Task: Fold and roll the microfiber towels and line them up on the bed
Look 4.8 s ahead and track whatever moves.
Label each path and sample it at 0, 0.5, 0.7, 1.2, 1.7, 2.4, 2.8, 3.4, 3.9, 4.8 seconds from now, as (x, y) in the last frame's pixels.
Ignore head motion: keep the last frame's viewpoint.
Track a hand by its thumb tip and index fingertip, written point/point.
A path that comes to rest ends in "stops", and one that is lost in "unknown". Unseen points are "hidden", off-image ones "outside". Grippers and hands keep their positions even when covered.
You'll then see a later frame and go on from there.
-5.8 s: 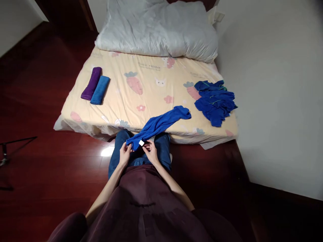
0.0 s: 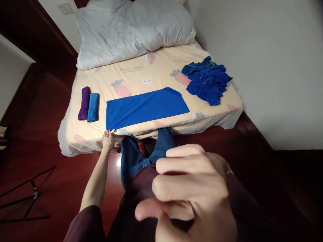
royal blue microfiber towel: (146, 109) (148, 108) (148, 107) (146, 108) (145, 109) (143, 110) (140, 109) (140, 107) (138, 106) (144, 106)

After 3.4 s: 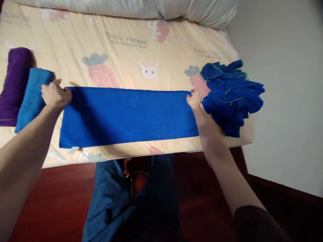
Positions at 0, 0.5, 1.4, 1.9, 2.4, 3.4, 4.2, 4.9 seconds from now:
royal blue microfiber towel: (130, 116) (127, 114) (137, 116) stops
left hand: (75, 87)/(61, 83) (94, 99)/(82, 90) (98, 173)/(83, 162) (136, 193)/(137, 186) (138, 191)/(138, 185) (137, 192)/(138, 185) (136, 189)/(141, 175) (143, 151)/(143, 145)
right hand: (187, 93)/(189, 88) (174, 100)/(178, 92) (182, 149)/(189, 136) (161, 177)/(155, 173) (160, 175)/(156, 172) stops

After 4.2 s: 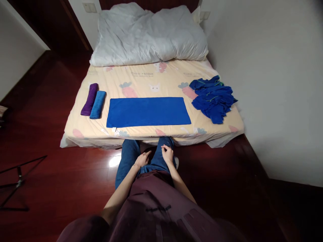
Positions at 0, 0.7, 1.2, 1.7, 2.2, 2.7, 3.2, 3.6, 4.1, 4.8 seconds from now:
royal blue microfiber towel: (148, 112) (148, 112) (148, 112) (148, 112) (148, 112) (148, 112) (147, 111) (150, 109) (145, 112) (134, 110)
left hand: (147, 158)/(151, 151) (151, 129)/(151, 127) (148, 122)/(153, 119) (150, 121)/(152, 117) (148, 122)/(150, 116) (149, 122)/(152, 117) (149, 123)/(151, 118) (149, 122)/(151, 119) (123, 118)/(121, 123) (82, 80)/(79, 89)
right hand: (164, 148)/(161, 147) (164, 148)/(161, 147) (164, 147)/(161, 147) (164, 147)/(161, 147) (161, 110)/(159, 111) (147, 99)/(149, 98) unknown

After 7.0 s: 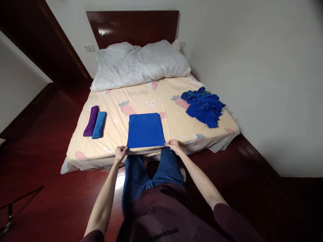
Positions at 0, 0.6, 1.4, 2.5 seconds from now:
left hand: (128, 146)/(128, 148) (146, 147)/(145, 147) (163, 140)/(163, 139) (151, 133)/(150, 128)
right hand: (165, 144)/(169, 144) (163, 138)/(165, 139) (157, 116)/(157, 116) (153, 122)/(153, 117)

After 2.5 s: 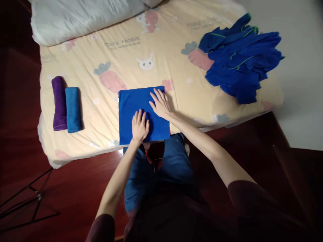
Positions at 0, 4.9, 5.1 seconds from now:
left hand: (149, 121)/(147, 112) (121, 130)/(123, 125) (121, 130)/(123, 125)

